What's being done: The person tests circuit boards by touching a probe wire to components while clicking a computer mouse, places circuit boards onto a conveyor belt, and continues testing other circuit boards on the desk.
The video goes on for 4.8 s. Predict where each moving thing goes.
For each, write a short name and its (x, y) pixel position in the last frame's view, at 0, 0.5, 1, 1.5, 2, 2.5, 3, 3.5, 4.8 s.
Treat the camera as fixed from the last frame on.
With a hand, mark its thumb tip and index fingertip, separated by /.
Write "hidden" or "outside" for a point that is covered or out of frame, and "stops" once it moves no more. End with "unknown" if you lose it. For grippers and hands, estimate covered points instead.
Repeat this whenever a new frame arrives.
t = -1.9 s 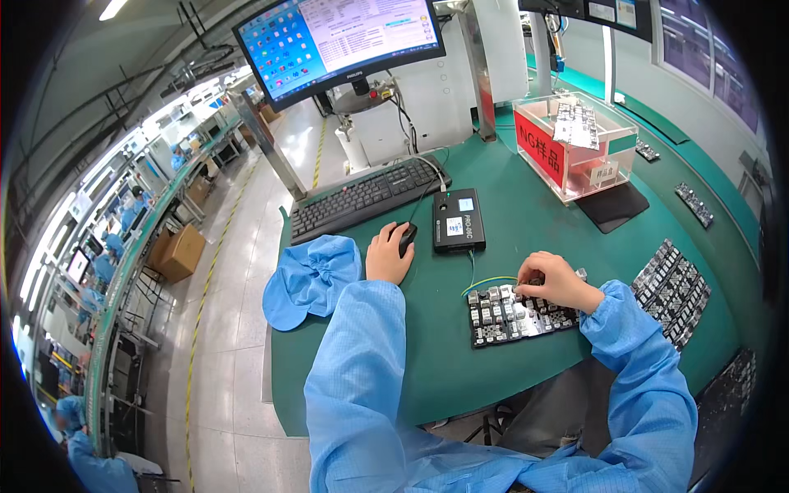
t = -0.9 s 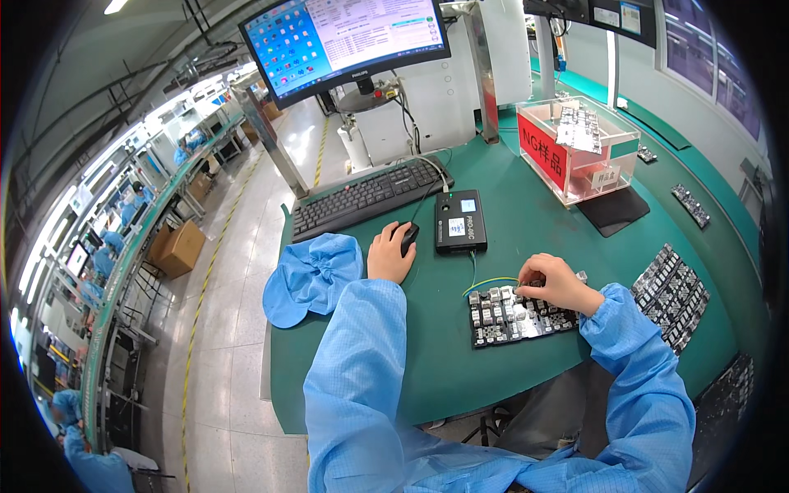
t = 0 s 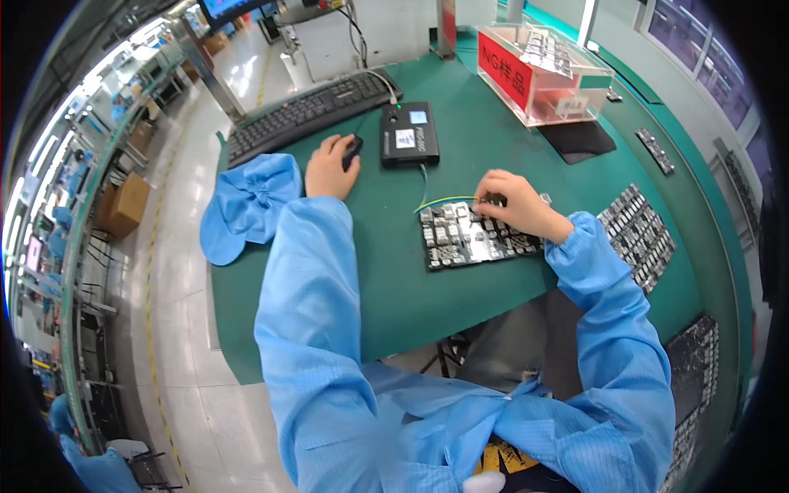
test probe with yellow-green wire: (444, 198) (470, 194) (474, 198) (472, 199) (471, 201) (470, 202) (471, 198) stops
right hand: (477, 209)/(481, 201) (509, 207)/(514, 203) (507, 209)/(511, 205) (506, 209)/(510, 206) (506, 210)/(510, 206) (506, 211)/(511, 208) (506, 213)/(513, 208) stops

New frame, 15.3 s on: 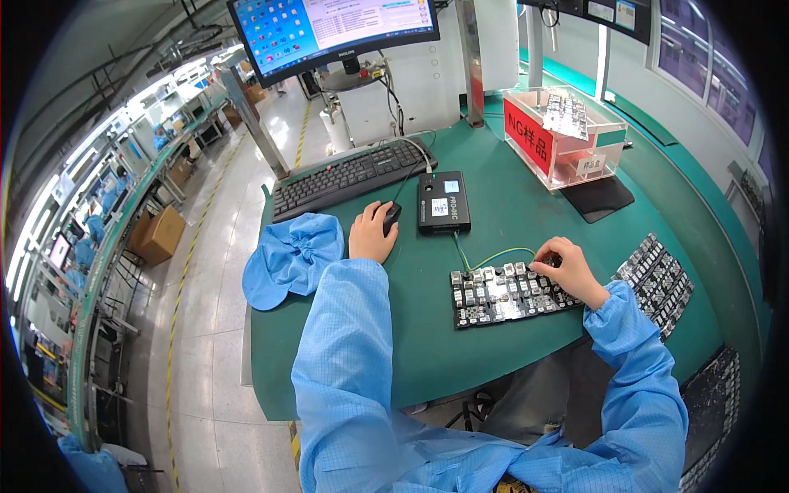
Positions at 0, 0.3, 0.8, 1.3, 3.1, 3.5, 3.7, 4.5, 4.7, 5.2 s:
test probe with yellow-green wire: (501, 253) (501, 252) (500, 252) (499, 253) (500, 252) (501, 255) (500, 251) (518, 245) stops
right hand: (533, 267)/(541, 261) (533, 267)/(541, 262) (533, 267)/(540, 262) (533, 268)/(540, 261) (533, 267)/(540, 261) (534, 270)/(540, 261) (533, 267)/(536, 255) (560, 259)/(563, 257) stops

